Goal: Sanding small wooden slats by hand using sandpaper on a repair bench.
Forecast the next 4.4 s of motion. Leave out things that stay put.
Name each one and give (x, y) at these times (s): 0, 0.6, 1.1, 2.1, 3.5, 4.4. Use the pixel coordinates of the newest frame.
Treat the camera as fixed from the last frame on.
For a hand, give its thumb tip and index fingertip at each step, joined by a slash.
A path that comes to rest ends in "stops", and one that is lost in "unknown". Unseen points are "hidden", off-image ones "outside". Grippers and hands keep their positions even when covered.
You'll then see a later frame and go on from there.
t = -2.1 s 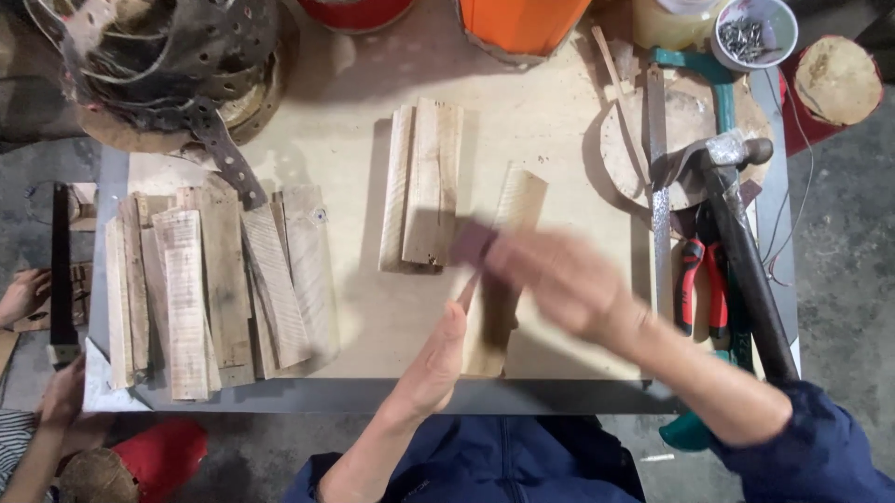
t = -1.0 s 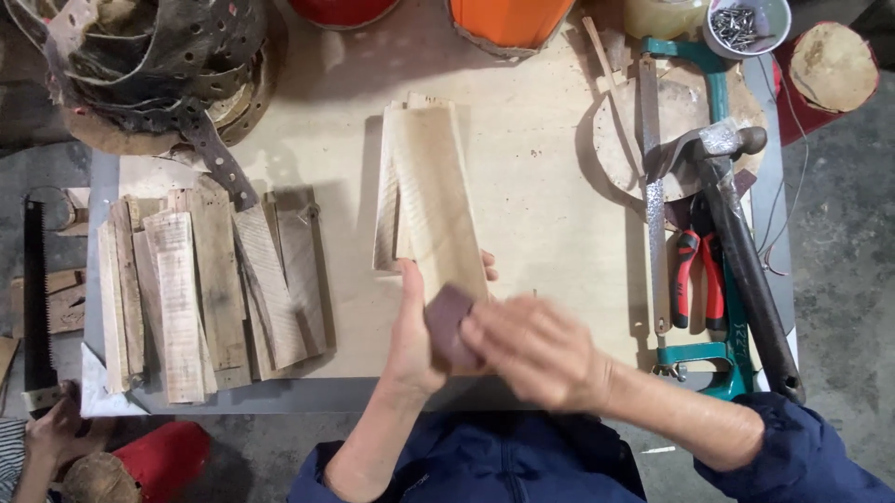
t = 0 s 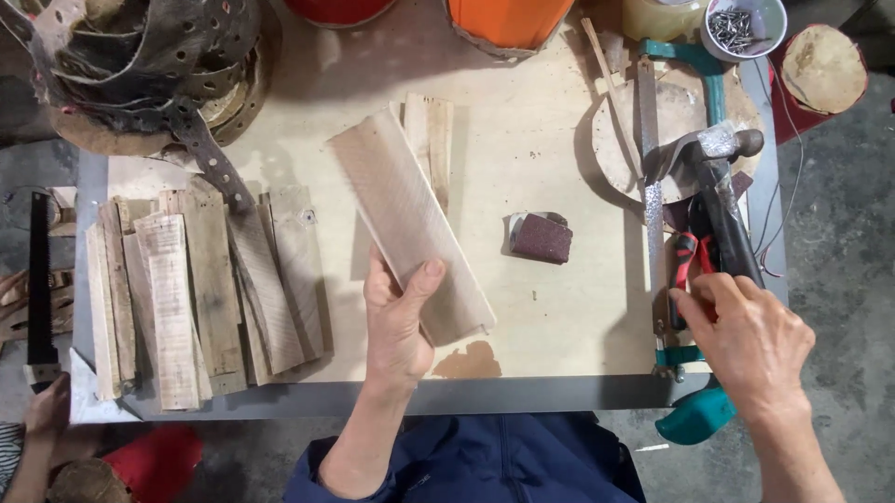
wide pale wooden slat: (410, 228) (386, 248) (392, 244) (390, 228) (443, 228) (301, 172)
red-handled pliers: (694, 261) (700, 266) (735, 279) (558, 306) (543, 326) (550, 283)
small nail: hidden (480, 306) (484, 309) (487, 294) (483, 335) hidden
left hand: (439, 265)/(406, 222) (416, 256)/(423, 232) (424, 248)/(430, 236) (417, 227)/(435, 210) (448, 213)/(487, 195) (361, 208)/(409, 193)
right hand: (678, 299)/(698, 293) (705, 294)/(702, 296) (782, 345)/(734, 312) (549, 354)/(538, 327) (560, 313)/(554, 294) (552, 324)/(563, 313)

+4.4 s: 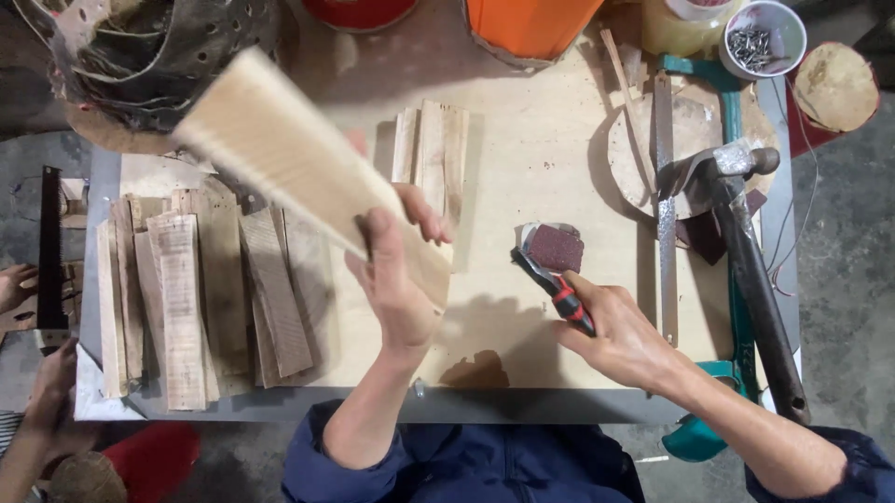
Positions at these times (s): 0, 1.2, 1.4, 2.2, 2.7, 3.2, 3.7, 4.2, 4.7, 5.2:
wide pale wooden slat: (315, 175) (426, 189) stops
red-handled pliers: (559, 291) (591, 364) (583, 392) (607, 241) (597, 244) stops
small nail: hidden (554, 296) (549, 324) (509, 246) (525, 265) (582, 278) hidden hidden hidden hidden
tapered gray wooden slat: (308, 286) (308, 286) (308, 286) (308, 286) (308, 286) (308, 286) (308, 286) (308, 286) (308, 286) (338, 273)
left hand: (375, 213)/(422, 198) (550, 307)/(558, 299) (551, 335)/(548, 328) (502, 252)/(504, 257) (523, 270)/(527, 273) (577, 292)/(577, 284) (533, 288)/(541, 270) (472, 282)/(478, 253) (321, 244)/(283, 224) (346, 260)/(328, 223)
right hand: (558, 331)/(570, 320) (610, 414)/(582, 433) (613, 445)/(519, 453) (595, 282)/(633, 210) (590, 286)/(615, 225) (604, 271)/(602, 258) (797, 34)/(793, 26) (706, 73)/(697, 58) (627, 286)/(619, 267) (605, 300)/(618, 253)

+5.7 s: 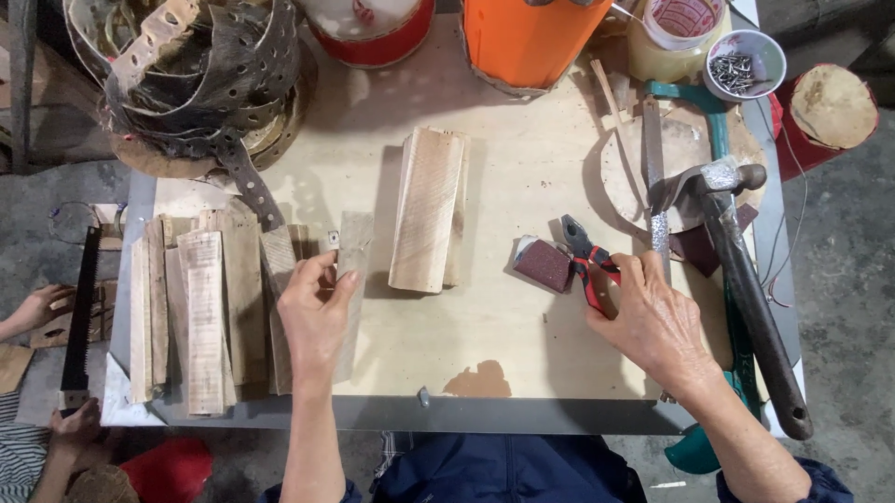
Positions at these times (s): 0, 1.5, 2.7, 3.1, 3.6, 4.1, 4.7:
red-handled pliers: (589, 261) (589, 289) stops
tapered gray wooden slat: (348, 293) (501, 313) (417, 297) (407, 260) (411, 211) (358, 204) (359, 205)
left hand: (359, 276)/(341, 257) (482, 329)/(489, 307) (363, 213)/(439, 216) (390, 166)/(417, 178) (423, 128)/(424, 118) (355, 129)/(343, 98) (314, 302)/(263, 280)
right hand: (589, 313)/(616, 266) (515, 311)/(513, 304) (580, 346)/(574, 338) (520, 372)/(519, 372) (512, 380)/(504, 385) (511, 378)/(512, 387) (613, 334)/(605, 326)

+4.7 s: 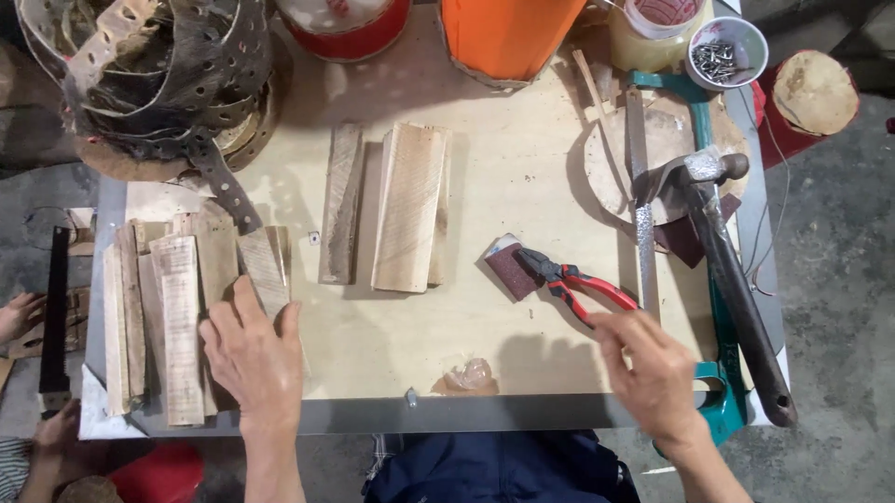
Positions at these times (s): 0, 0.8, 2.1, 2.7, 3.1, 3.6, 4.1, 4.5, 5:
folded maroon sandpaper: (512, 268) (510, 266) (518, 265) (478, 338) (563, 238) (548, 257) (538, 253) (506, 265) (513, 224)
narrow wooden slat: (267, 293) (268, 326) (443, 317) (465, 314) (469, 305) (483, 330) (484, 338) (473, 329) (470, 327)
left hand: (296, 304)/(242, 284) (287, 309)/(267, 279) (433, 260)/(480, 295) (447, 278)/(494, 272) (492, 304)/(470, 255) (486, 306)/(496, 269) (473, 303)/(500, 270) (466, 299)/(501, 273) (460, 295)/(491, 274)
right hand: (600, 327)/(592, 319) (520, 306)/(504, 263) (518, 279)/(538, 275) (489, 331)/(478, 319) (551, 237)/(560, 186) (541, 255)/(547, 206) (522, 265)/(519, 237) (504, 275)/(501, 245) (504, 240)/(499, 210)

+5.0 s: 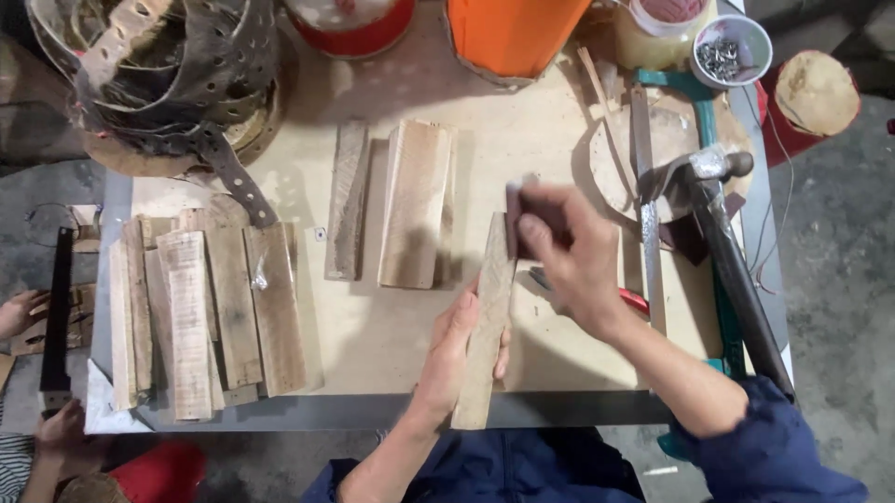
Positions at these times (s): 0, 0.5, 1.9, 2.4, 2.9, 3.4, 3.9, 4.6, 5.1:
folded maroon sandpaper: (526, 221) (511, 250) (520, 218) (521, 209) (497, 253) (475, 274) (499, 240) (496, 237) (468, 277)
narrow wooden slat: (484, 321) (480, 322) (475, 323) (477, 323) (470, 317) (465, 309) (468, 313) (464, 312) (460, 307)
left hand: (469, 293)/(500, 273) (467, 293)/(500, 271) (458, 296)/(493, 273) (456, 298)/(494, 271) (454, 290)/(488, 262) (451, 289)/(487, 273) (450, 290)/(484, 259) stops
right hand: (514, 238)/(510, 208) (515, 233)/(510, 200) (514, 224)/(507, 195) (511, 228)/(499, 194) (499, 255)/(494, 226) (488, 265)/(476, 237) (504, 240)/(497, 208) (493, 247)/(488, 218) (486, 274)/(465, 252)

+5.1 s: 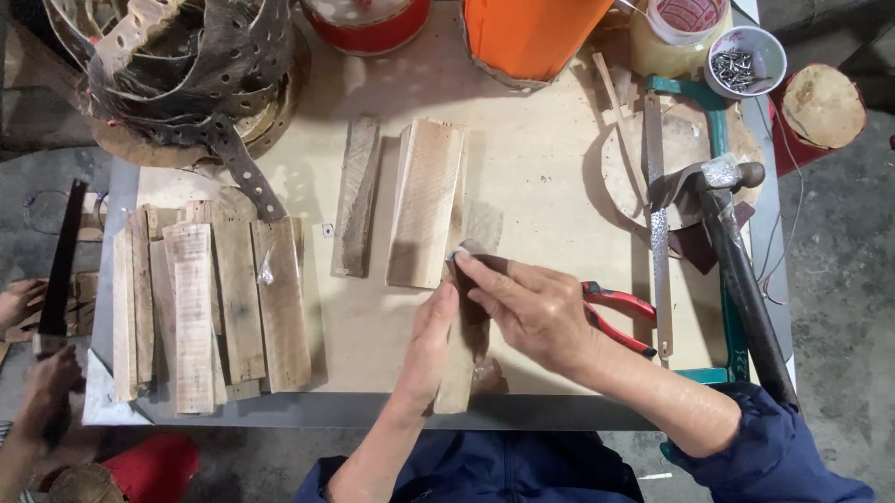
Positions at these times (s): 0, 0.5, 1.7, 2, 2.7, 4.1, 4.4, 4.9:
folded maroon sandpaper: (475, 278) (570, 219) (570, 244) (574, 213) (615, 160) (559, 214) (516, 278) (528, 239)
narrow wooden slat: (467, 307) (452, 276) (493, 268) (514, 288) (521, 295) (505, 295) stops
left hand: (455, 289)/(486, 262) (459, 282)/(447, 257) (473, 304)/(505, 294) (488, 323)/(523, 309) (481, 331)/(513, 301) (471, 330)/(506, 288) stops
right hand: (493, 275)/(474, 253) (571, 220)/(566, 185) (565, 247)/(563, 220) (554, 227)/(566, 219) (603, 161)/(613, 154) (545, 225)/(553, 233) (514, 270)/(524, 267) (522, 239)/(517, 223)

